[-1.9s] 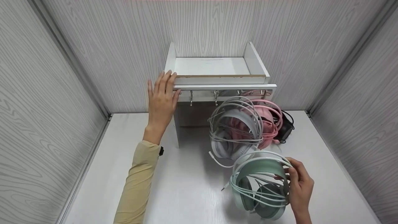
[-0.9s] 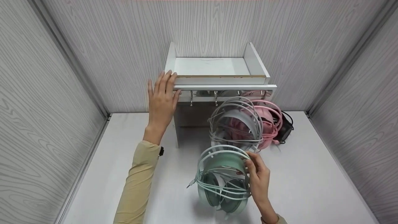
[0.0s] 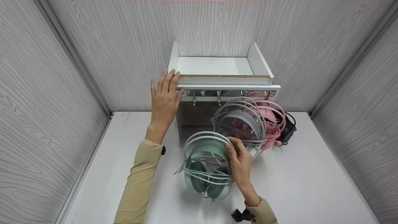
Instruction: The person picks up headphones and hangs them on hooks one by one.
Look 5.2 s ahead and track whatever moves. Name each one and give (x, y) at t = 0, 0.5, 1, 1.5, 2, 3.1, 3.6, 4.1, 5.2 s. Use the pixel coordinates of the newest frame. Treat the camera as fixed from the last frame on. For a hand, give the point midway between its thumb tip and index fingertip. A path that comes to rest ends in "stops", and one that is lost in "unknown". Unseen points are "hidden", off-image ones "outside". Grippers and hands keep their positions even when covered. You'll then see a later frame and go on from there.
mint green headphones: (208, 165) (202, 153) (197, 139) (194, 135) (194, 132) stops
right hand: (223, 138) (217, 126) (214, 111) (208, 111) (204, 113) (244, 123) (283, 120) (302, 118) unknown

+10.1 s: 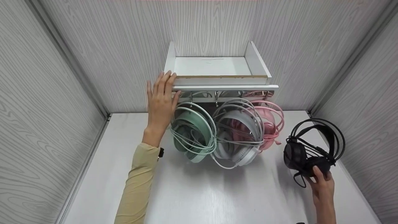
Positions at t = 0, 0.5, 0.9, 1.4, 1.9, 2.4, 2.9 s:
black headphones: (313, 149) (314, 152) (312, 154) (308, 156) (299, 156) (289, 155) hidden
right hand: (313, 162) (315, 167) (313, 169) (310, 172) (302, 174) (295, 173) unknown

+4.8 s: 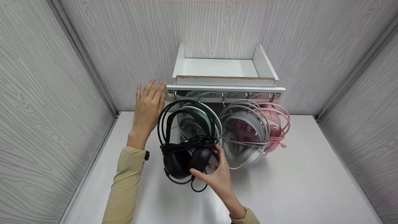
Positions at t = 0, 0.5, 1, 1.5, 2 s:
black headphones: (188, 142) (186, 140) (180, 141) (179, 140) hidden
right hand: (200, 152) (197, 149) (187, 150) (182, 151) unknown

